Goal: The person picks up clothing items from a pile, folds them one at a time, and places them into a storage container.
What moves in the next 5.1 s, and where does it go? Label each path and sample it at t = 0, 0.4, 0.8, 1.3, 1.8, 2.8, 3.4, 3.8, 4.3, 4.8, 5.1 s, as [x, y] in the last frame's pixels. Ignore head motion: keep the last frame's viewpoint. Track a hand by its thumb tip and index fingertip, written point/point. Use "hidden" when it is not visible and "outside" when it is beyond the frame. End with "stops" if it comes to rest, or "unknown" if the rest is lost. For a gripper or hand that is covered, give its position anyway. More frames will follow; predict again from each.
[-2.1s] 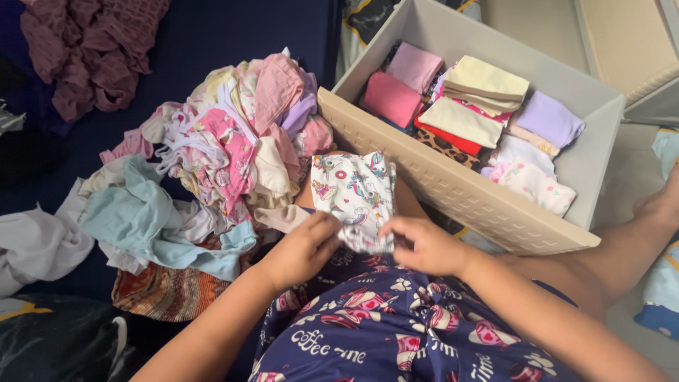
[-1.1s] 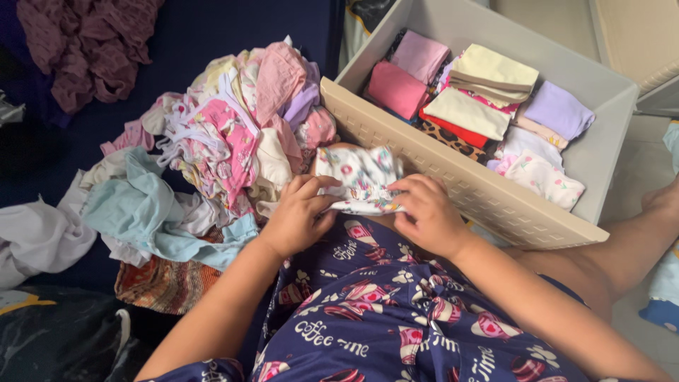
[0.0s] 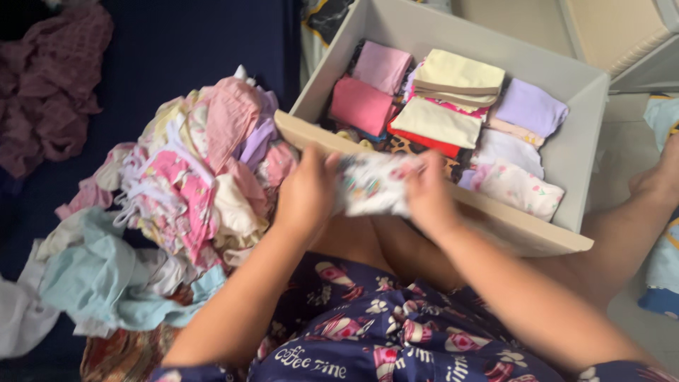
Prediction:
white cartoon-print garment: [373, 185] [449, 114] [429, 117] [442, 120] [460, 150] stops
pink Hello Kitty camisole: [180, 191] [180, 191] [180, 191] [180, 191] [195, 184] [248, 227] [381, 307] [395, 305] [420, 288] [449, 224] [455, 246]
left hand: [336, 158]/[321, 160] [429, 85]/[416, 85] [435, 130]/[432, 111] [430, 137]/[424, 101] [233, 204]/[202, 197] [189, 182]/[193, 189] [409, 295]/[384, 253] [425, 269]/[411, 245] [456, 287]/[432, 236] [415, 199]/[415, 179] [405, 216]/[412, 210]
right hand: [410, 170]/[416, 164] [475, 113]/[487, 107] [457, 124]/[463, 112] [448, 132]/[451, 118] [326, 210]/[321, 197] [315, 273]/[307, 234] [439, 212]/[416, 201] [442, 232]/[431, 215] [462, 256]/[450, 218] [494, 215]/[487, 186] [514, 209]/[483, 193]

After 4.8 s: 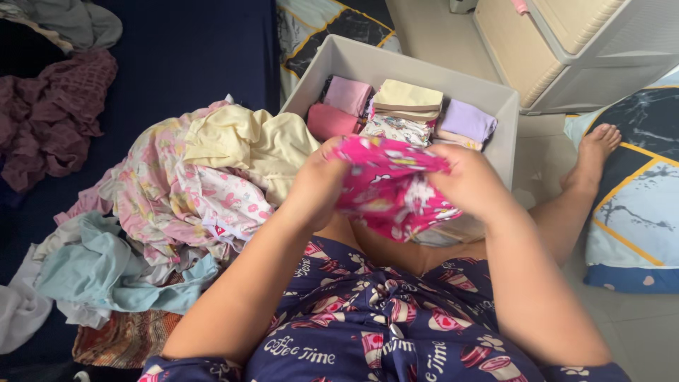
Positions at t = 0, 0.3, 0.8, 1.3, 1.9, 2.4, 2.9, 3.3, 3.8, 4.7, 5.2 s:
pink Hello Kitty camisole: [393, 189] [399, 208] [378, 215] [363, 188] [372, 228] [368, 217] [359, 191] [369, 152] [400, 170] [440, 153] [430, 117]
left hand: [357, 160]/[359, 149] [354, 181]/[362, 180] [313, 203]/[346, 206] [366, 218]/[376, 204] [363, 218]/[380, 217] [344, 206]/[354, 192] [307, 154]/[357, 155] [340, 146]/[372, 168] [330, 160]/[332, 138] [320, 95]/[307, 87] [306, 64]/[285, 39]
right hand: [426, 178]/[420, 157] [436, 167]/[413, 158] [426, 175]/[410, 170] [413, 177]/[397, 174] [430, 163]/[429, 147] [467, 149]/[456, 140] [437, 167]/[446, 153] [382, 198]/[391, 183] [539, 134]/[527, 134] [626, 63]/[634, 72] [624, 89]/[625, 80]

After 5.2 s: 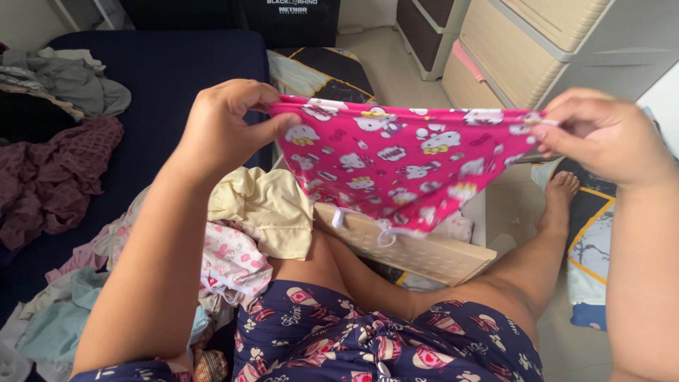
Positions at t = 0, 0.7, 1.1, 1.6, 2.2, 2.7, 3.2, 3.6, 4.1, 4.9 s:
pink Hello Kitty camisole: [398, 161] [403, 197] [395, 204] [384, 231] [383, 231] [405, 196] [309, 94] [272, 261] [284, 255] [278, 257]
left hand: [295, 121]/[278, 103] [320, 103]/[315, 98] [423, 141]/[412, 111] [414, 151]/[390, 141] [398, 152]/[407, 127] [352, 161]/[346, 150] [251, 68]/[245, 65] [266, 334]/[260, 319] [276, 294]/[250, 265] [273, 322]/[258, 293]
right hand: [543, 138]/[542, 131] [485, 95]/[501, 83] [417, 129]/[422, 108] [426, 137]/[426, 123] [410, 159]/[413, 136] [467, 128]/[468, 107] [391, 83]/[383, 66] [356, 280]/[345, 282] [320, 268]/[317, 238] [330, 290]/[310, 270]

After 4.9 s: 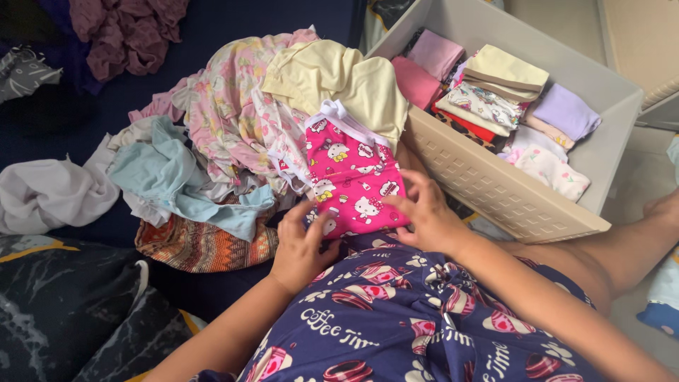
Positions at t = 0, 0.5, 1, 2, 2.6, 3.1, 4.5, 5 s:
pink Hello Kitty camisole: [353, 178] [381, 206] [365, 196] [436, 69] [438, 63] stops
pale yellow bear T-shirt: [337, 85] [337, 85] [337, 85] [337, 85] [337, 85] [334, 109] [462, 178] [479, 174]
left hand: [335, 243]/[329, 212] [339, 193]/[333, 193] [338, 201]/[320, 195] [418, 66]/[420, 50] outside [386, 53]/[414, 15] [464, 114]/[450, 104] [458, 169]/[449, 154]
right hand: [398, 230]/[385, 203] [419, 189]/[421, 179] [388, 195]/[401, 182] [447, 83]/[458, 81] [419, 54]/[419, 45] [359, 123]/[360, 88] [474, 132]/[478, 121] [505, 155]/[502, 130]

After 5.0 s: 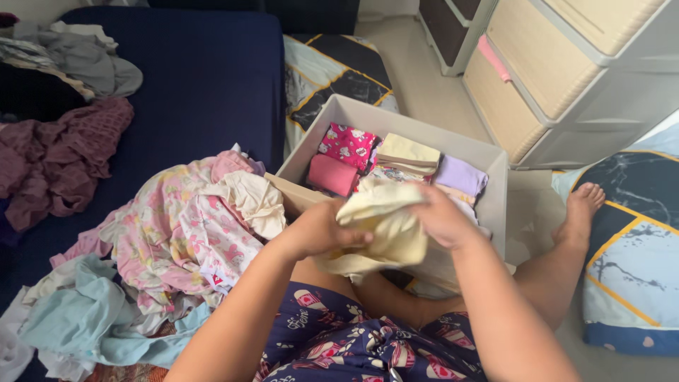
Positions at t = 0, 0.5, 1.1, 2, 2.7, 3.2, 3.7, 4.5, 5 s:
pale yellow bear T-shirt: [380, 228] [373, 248] [367, 227] [358, 234] [340, 225] [342, 224] [293, 224] [288, 292] [285, 287]
left hand: [363, 228]/[356, 216] [363, 227]/[373, 219] [367, 228]/[380, 205] [310, 205]/[356, 208] [352, 216]/[354, 188] [357, 226]/[355, 200] [290, 268]/[292, 254] [273, 254]/[289, 243] [286, 276]/[289, 270]
right hand: [398, 208]/[391, 188] [394, 228]/[377, 205] [398, 214]/[394, 189] [442, 184]/[446, 179] [376, 235]/[375, 230] [388, 210]/[367, 199] [388, 196]/[400, 184] [335, 263]/[324, 247] [338, 261]/[329, 260]

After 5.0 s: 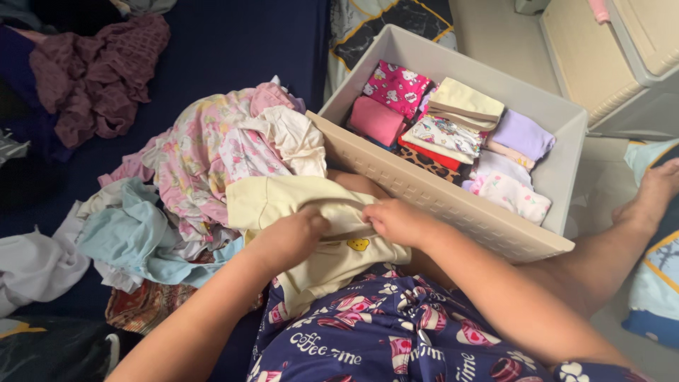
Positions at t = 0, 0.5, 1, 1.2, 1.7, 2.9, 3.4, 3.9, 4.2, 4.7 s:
pale yellow bear T-shirt: [318, 242] [325, 245] [329, 246] [328, 242] [394, 176] [472, 143] [481, 160] [475, 157] [476, 169] [468, 168]
left hand: [320, 231]/[323, 225] [309, 214]/[293, 203] [306, 189]/[300, 190] [297, 172]/[301, 175] [367, 42]/[382, 56] [424, 46]/[408, 38] [411, 46]/[397, 37] [391, 63]/[388, 40] [394, 59]/[376, 45] [378, 73]/[364, 77]
right hand: [374, 222]/[365, 219] [373, 222]/[383, 213] [390, 201]/[380, 203] [397, 196]/[385, 198] [537, 96]/[534, 102] [603, 83]/[620, 69] [650, 104]/[656, 85] [662, 99]/[678, 91] [653, 107]/[674, 99] [652, 139]/[655, 131]

